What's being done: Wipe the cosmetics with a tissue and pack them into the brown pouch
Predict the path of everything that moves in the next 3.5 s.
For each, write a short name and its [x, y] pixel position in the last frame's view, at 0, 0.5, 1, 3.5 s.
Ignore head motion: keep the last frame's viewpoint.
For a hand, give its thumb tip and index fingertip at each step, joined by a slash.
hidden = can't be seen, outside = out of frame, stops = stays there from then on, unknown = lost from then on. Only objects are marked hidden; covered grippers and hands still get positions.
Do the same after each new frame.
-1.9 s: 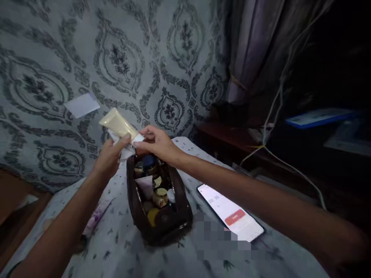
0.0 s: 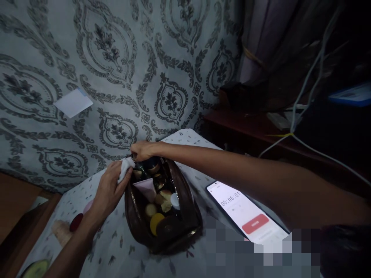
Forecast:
white tissue: [126, 166] [124, 166] [122, 169] [51, 260]
left hand: [132, 168]/[131, 175] [129, 168]/[130, 174] [127, 170]/[132, 171] [50, 262]/[59, 255]
right hand: [136, 161]/[134, 157] [138, 162]/[135, 157] [142, 153]/[135, 157] unknown

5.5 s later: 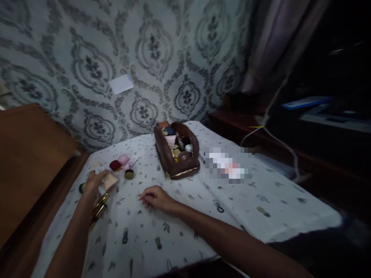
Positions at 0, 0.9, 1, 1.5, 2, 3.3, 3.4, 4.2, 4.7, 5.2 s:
white tissue: [99, 171] [128, 181] [125, 180] hidden hidden [127, 198] [128, 198] [147, 204] [129, 202] [143, 208]
white and pink patterned tube: [130, 164] [130, 164] [130, 164] hidden hidden [146, 202] stops
long peach cosmetic tube: [108, 179] [128, 191] [127, 188] [128, 185] stops
left hand: [106, 171]/[102, 172] [131, 185]/[128, 174] [129, 184]/[127, 175] [127, 168]/[124, 166] [123, 168]/[119, 169] [124, 209]/[128, 196] [124, 209]/[128, 195] [140, 221]/[151, 206] [123, 216]/[130, 200] [136, 226]/[146, 209]
right hand: [144, 201]/[138, 203] [138, 188]/[134, 184] [137, 189]/[133, 185] [137, 197]/[129, 194] [136, 189]/[133, 186] [150, 211]/[145, 200] [150, 213]/[145, 200] stops

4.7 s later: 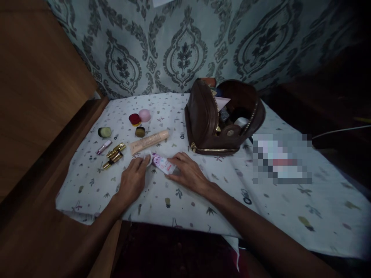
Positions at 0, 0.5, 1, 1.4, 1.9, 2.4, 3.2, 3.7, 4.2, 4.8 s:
white tissue: [148, 158] [161, 168] [156, 164] [153, 161] [148, 157] [161, 157] [159, 146] [154, 146] [166, 158] [165, 158]
white and pink patterned tube: [162, 164] [160, 162] [165, 164] [156, 159] [161, 163] [167, 160] [169, 159] [167, 157] [165, 153] [166, 151]
left hand: [141, 168]/[149, 156] [151, 180]/[164, 170] [150, 161]/[155, 154] [164, 176]/[173, 169] [145, 163]/[150, 153] [157, 161]/[164, 153] [155, 155]/[164, 146] [151, 156]/[159, 147] [160, 166]/[170, 158] [165, 160]/[172, 153]
right hand: [167, 175]/[165, 162] [167, 176]/[165, 162] [167, 175]/[170, 163] [171, 171]/[170, 155] [168, 173]/[163, 161] [172, 160]/[170, 164] [180, 162]/[179, 165] [175, 164]/[173, 160] [172, 165]/[170, 158] [173, 166]/[169, 153]

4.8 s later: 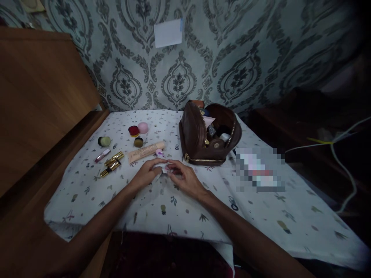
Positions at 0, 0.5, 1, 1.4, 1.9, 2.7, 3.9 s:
white tissue: [162, 166] [157, 177] [167, 166] [147, 183] [140, 169] [163, 168] [163, 175]
white and pink patterned tube: [163, 161] [166, 170] [166, 178] [165, 168] [160, 165] [160, 152] [167, 156]
left hand: [161, 169]/[168, 162] [158, 179]/[167, 177] [169, 167]/[173, 164] [156, 171]/[155, 174] [147, 157]/[147, 156] [159, 155]/[162, 156] [164, 163]/[165, 155]
right hand: [169, 174]/[166, 162] [168, 157]/[167, 159] [170, 163]/[170, 167] [177, 158]/[176, 161] [173, 163]/[174, 163] [168, 169]/[172, 165] [165, 172]/[171, 169]

